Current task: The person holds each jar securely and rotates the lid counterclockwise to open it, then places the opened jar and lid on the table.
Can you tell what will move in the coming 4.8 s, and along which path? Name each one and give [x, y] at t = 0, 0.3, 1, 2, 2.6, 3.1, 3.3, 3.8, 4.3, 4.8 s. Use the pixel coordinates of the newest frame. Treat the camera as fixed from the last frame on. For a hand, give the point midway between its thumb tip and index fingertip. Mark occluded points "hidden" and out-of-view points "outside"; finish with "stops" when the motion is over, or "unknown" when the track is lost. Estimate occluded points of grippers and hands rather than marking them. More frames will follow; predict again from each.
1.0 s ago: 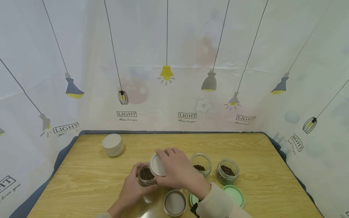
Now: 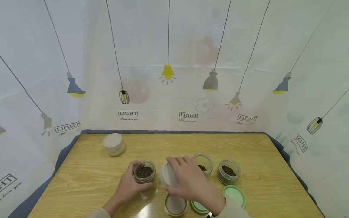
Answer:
pale gray lid with shiny inside: [170, 174] [169, 179] [169, 188] [153, 208] [146, 209] stops
right hand: [166, 170] [167, 174] [167, 183] [155, 203] [147, 203] [151, 200] [157, 199] [170, 192] [172, 191] [172, 188]

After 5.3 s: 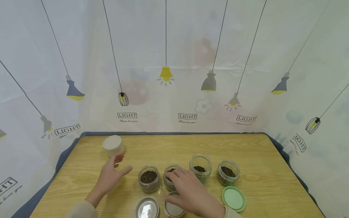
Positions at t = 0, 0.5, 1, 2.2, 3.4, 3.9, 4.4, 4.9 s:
clear jar of white flakes: [115, 150] [115, 150] [115, 150] [115, 149] [117, 151] [124, 153] [138, 158] [150, 170]
off-white round lid: [112, 142] [112, 142] [112, 142] [113, 143] [115, 144] [123, 145] [137, 149] [149, 160]
left hand: [131, 157] [112, 152] [114, 147] [117, 144] [120, 144] [128, 147] [143, 151] [154, 160]
right hand: [165, 182] [156, 177] [150, 176] [150, 176] [155, 176] [158, 174] [161, 167] [158, 157]

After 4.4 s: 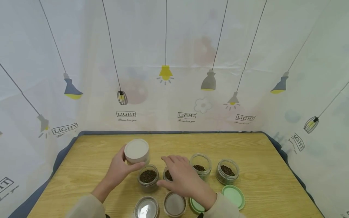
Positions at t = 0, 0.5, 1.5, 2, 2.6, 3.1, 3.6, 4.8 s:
clear jar of white flakes: [138, 157] [150, 170] [161, 186] [167, 187] [169, 187] [172, 185] [174, 187] [170, 178]
off-white round lid: [136, 149] [149, 160] [167, 179] [171, 179] [173, 181] [175, 178] [176, 180] [175, 172]
left hand: [142, 150] [154, 160] [171, 177] [176, 177] [179, 178] [180, 177] [180, 179] [178, 171]
right hand: [161, 166] [158, 157] [163, 175] [167, 177] [169, 180] [171, 177] [170, 179] [171, 168]

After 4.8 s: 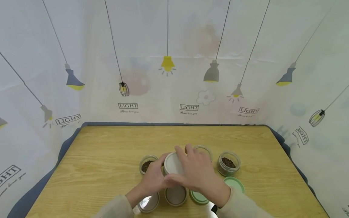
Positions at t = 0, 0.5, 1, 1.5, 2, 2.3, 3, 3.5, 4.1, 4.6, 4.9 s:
right hand: [172, 160] [171, 163] [169, 163] [168, 161] [170, 165] [169, 167] [168, 161] [170, 164] [165, 162] [169, 163] [169, 165]

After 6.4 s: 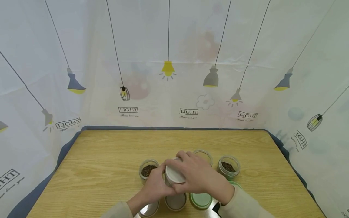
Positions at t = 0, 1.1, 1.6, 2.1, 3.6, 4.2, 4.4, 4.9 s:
clear jar of white flakes: [173, 179] [173, 176] [173, 176] [174, 179] [173, 174] [164, 166] [159, 165] [139, 160]
off-white round lid: [177, 171] [177, 170] [176, 170] [176, 171] [180, 162] [182, 159] [181, 159] [170, 168]
left hand: [181, 172] [180, 170] [181, 171] [179, 173] [180, 168] [169, 162] [163, 160] [145, 156]
right hand: [169, 172] [170, 166] [169, 169] [169, 172] [172, 161] [174, 157] [172, 157] [162, 166]

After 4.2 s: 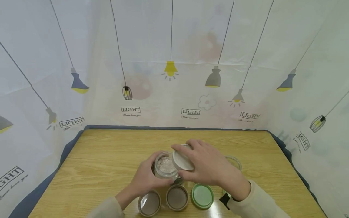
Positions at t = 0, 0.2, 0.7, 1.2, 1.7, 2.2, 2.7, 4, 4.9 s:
clear jar of white flakes: [166, 166] [161, 164] [141, 159] [128, 156] [123, 156] [122, 156] [122, 157] [125, 167] [126, 171]
off-white round lid: [184, 158] [183, 158] [172, 167] [151, 184] [135, 198] [123, 204] [121, 205] [123, 203] [123, 203]
left hand: [171, 162] [165, 159] [147, 155] [134, 151] [129, 151] [128, 151] [128, 151] [130, 164] [131, 166]
right hand: [176, 157] [175, 157] [164, 165] [144, 180] [133, 195] [123, 199] [123, 200] [160, 185] [169, 180]

